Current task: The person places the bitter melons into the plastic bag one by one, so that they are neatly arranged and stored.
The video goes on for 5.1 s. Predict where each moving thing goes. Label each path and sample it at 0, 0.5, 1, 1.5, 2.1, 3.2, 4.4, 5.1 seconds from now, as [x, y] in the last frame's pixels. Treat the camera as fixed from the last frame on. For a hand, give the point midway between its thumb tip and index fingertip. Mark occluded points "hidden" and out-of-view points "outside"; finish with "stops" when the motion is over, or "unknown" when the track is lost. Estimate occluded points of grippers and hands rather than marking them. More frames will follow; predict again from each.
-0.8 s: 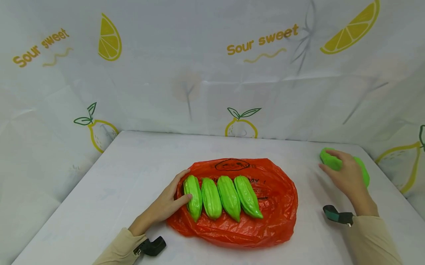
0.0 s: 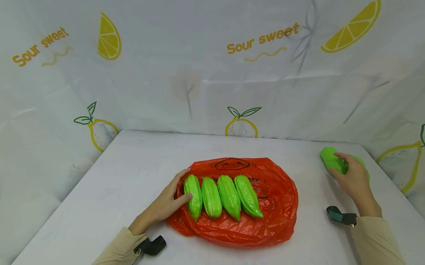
green bitter melon: [334, 162] [333, 161] [325, 162] [324, 162] [321, 165] [314, 165] [310, 159] [306, 155]
right hand: [341, 161] [343, 164] [340, 167] [335, 165] [332, 168] [318, 166] [313, 159] [310, 153]

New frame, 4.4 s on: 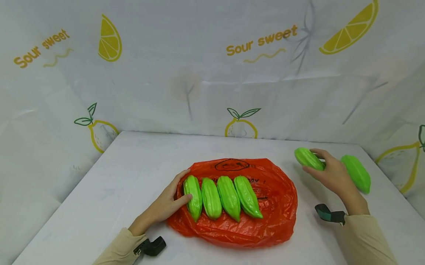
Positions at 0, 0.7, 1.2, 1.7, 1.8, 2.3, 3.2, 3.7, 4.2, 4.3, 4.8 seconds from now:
green bitter melon: [309, 160] [305, 155] [303, 152] [302, 151] [301, 151] [297, 152] [278, 158] [264, 171] [261, 179] [260, 181] [259, 185]
right hand: [313, 159] [309, 154] [307, 151] [306, 149] [306, 149] [303, 148] [283, 154] [266, 164] [261, 172] [260, 174] [260, 178]

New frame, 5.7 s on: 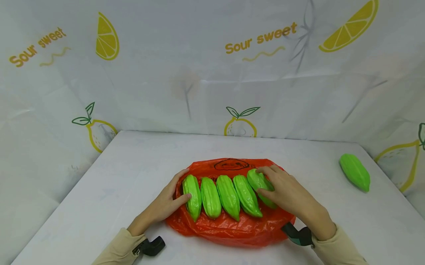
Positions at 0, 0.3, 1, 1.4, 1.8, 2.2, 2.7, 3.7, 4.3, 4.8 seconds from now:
right hand: [262, 183] [262, 183] [264, 183] [266, 181] [270, 178] [281, 170] [293, 163] [311, 159] [326, 158] [341, 159]

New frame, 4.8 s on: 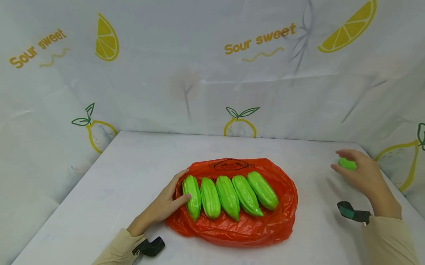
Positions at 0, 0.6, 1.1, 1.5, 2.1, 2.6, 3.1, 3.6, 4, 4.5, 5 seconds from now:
green bitter melon: [354, 172] [354, 172] [354, 170] [352, 169] [345, 169] [342, 170] [340, 171] [333, 167] [329, 165] [324, 162] [319, 160]
right hand: [341, 159] [352, 162] [356, 165] [358, 168] [356, 170] [351, 170] [347, 171] [339, 167] [334, 165] [327, 163] [322, 161]

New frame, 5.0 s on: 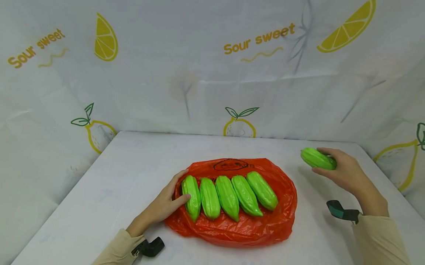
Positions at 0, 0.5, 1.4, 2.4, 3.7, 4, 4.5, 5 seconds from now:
green bitter melon: [319, 160] [314, 157] [303, 156] [275, 169] [243, 196] [240, 204] [238, 209] [237, 214]
right hand: [321, 161] [316, 158] [304, 157] [276, 171] [242, 199] [239, 205] [238, 213] [237, 218]

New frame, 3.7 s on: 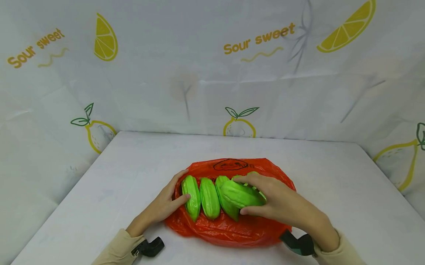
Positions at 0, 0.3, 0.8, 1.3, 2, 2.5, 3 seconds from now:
green bitter melon: [243, 196] [240, 204] [238, 209] [237, 214] [237, 221] [235, 225] hidden
right hand: [242, 199] [239, 205] [238, 213] [236, 218] [236, 221] [237, 223] unknown

